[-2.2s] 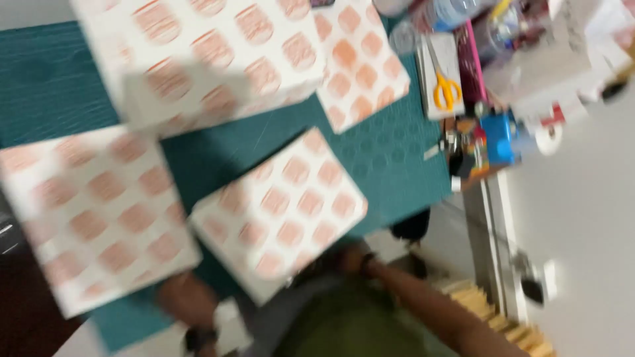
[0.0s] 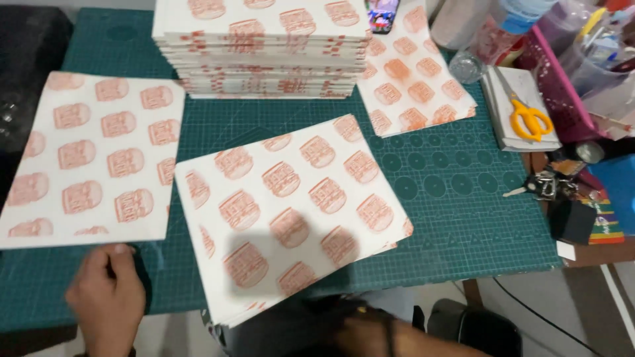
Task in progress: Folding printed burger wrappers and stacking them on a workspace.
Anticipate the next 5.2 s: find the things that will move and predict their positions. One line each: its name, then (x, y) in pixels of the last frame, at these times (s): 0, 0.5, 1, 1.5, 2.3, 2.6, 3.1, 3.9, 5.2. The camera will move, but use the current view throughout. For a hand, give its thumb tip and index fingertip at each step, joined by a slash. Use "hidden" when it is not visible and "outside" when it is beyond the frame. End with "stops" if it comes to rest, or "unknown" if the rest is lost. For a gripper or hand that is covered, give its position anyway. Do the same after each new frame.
thin stack of printed burger wrappers: (293, 213) (293, 213) (306, 200) (309, 196) (312, 198) (312, 199) (314, 197) (312, 195) (311, 202)
left hand: (114, 247)/(124, 255) (308, 133)/(303, 120) (304, 132)/(301, 120) (280, 149)/(297, 139) (285, 148)/(307, 137) (285, 144)/(305, 136) (290, 140)/(304, 136) (290, 141)/(307, 135) (293, 154)/(309, 140)
right hand: outside (352, 129)/(362, 100) (366, 135)/(365, 117) (358, 132)/(368, 100) (358, 133)/(367, 107) (361, 137)/(375, 104) (371, 150)/(376, 120) (371, 129)/(371, 108) (361, 141)/(367, 117)

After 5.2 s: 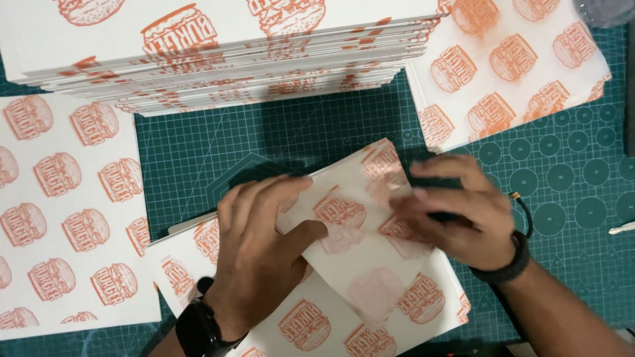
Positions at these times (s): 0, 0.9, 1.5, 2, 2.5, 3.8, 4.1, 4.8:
right hand: (402, 216)/(417, 194) (403, 199)/(411, 176) (409, 201)/(415, 179) (408, 201)/(422, 173) (413, 204)/(418, 172) (410, 238)/(440, 188) (418, 256)/(449, 204) (398, 208)/(418, 169)

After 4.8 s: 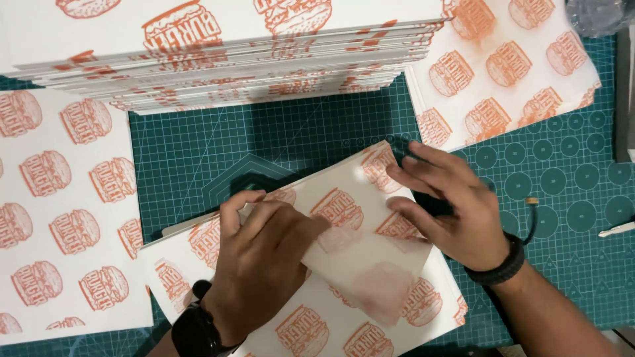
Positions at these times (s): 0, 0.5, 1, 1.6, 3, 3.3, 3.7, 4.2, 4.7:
left hand: (292, 234)/(321, 236) (303, 227)/(321, 241) (288, 231)/(317, 235) (292, 236)/(320, 236) (297, 233)/(322, 231) (307, 236)/(329, 233) (308, 239)/(325, 235) (301, 241)/(322, 238) (297, 245)/(324, 239)
right hand: (397, 208)/(418, 169) (408, 203)/(417, 173) (423, 207)/(432, 182) (403, 202)/(403, 179) (421, 203)/(415, 180) (417, 226)/(430, 194) (404, 194)/(403, 181) (405, 193)/(405, 180) (401, 199)/(408, 169)

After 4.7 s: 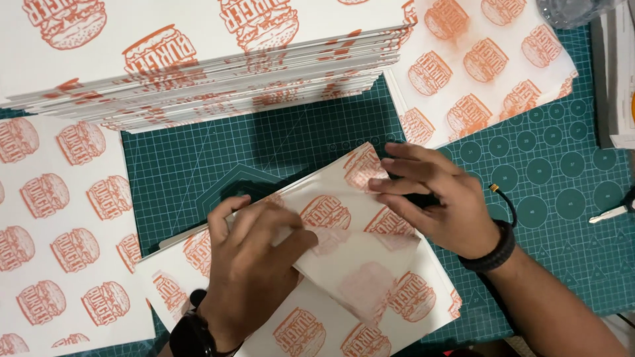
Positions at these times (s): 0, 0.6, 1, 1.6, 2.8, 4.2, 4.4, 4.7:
left hand: (285, 250)/(310, 243) (290, 241)/(312, 236) (284, 231)/(308, 244) (288, 241)/(308, 240) (284, 232)/(310, 242) (287, 240)/(314, 246) (286, 240)/(314, 246) (292, 243)/(313, 240)
right hand: (383, 200)/(386, 171) (389, 202)/(387, 186) (413, 199)/(410, 171) (411, 215)/(407, 197) (396, 241)/(424, 192) (383, 203)/(385, 169) (386, 203)/(386, 177) (393, 231)/(395, 211)

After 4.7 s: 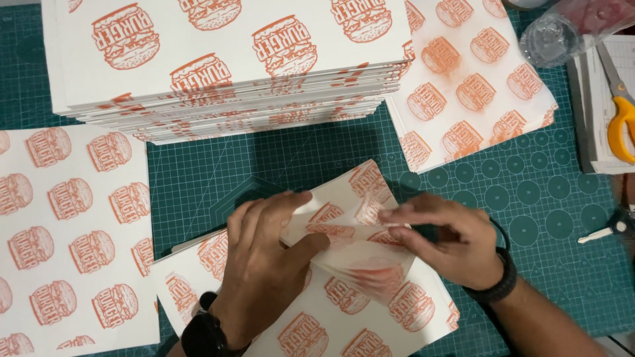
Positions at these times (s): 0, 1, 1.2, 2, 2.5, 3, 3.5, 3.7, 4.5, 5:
left hand: (301, 246)/(322, 242) (297, 240)/(319, 250) (305, 243)/(320, 242) (298, 241)/(318, 246) (292, 242)/(316, 242) (293, 244)/(317, 243) (299, 240)/(318, 246) (304, 240)/(320, 246) (292, 238)/(318, 246) (294, 235)/(319, 241)
right hand: (395, 236)/(398, 216) (381, 209)/(390, 181) (389, 229)/(400, 206) (397, 214)/(400, 193) (403, 212)/(398, 194) (393, 231)/(401, 212) (383, 216)/(384, 201) (398, 231)/(400, 209) (385, 210)/(392, 184) (390, 209)/(397, 182)

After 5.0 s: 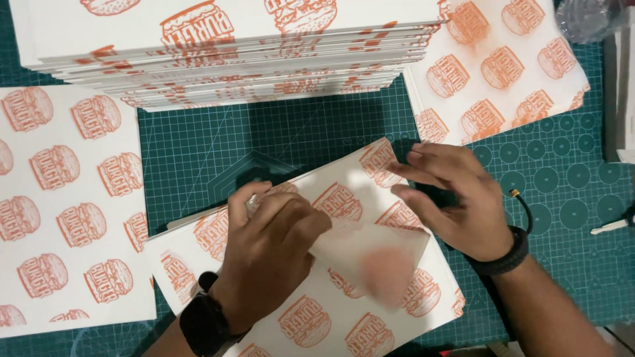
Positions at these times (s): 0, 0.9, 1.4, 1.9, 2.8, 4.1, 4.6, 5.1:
left hand: (301, 219)/(327, 227) (295, 223)/(318, 239) (292, 221)/(323, 240) (288, 232)/(323, 237) (294, 234)/(328, 233) (296, 231)/(325, 237) (306, 234)/(328, 235) (298, 232)/(326, 234)
right hand: (404, 194)/(414, 165) (400, 195)/(401, 183) (399, 195)/(409, 161) (419, 204)/(426, 171) (400, 201)/(410, 165) (417, 221)/(420, 195) (406, 220)/(408, 199) (400, 193)/(408, 159)

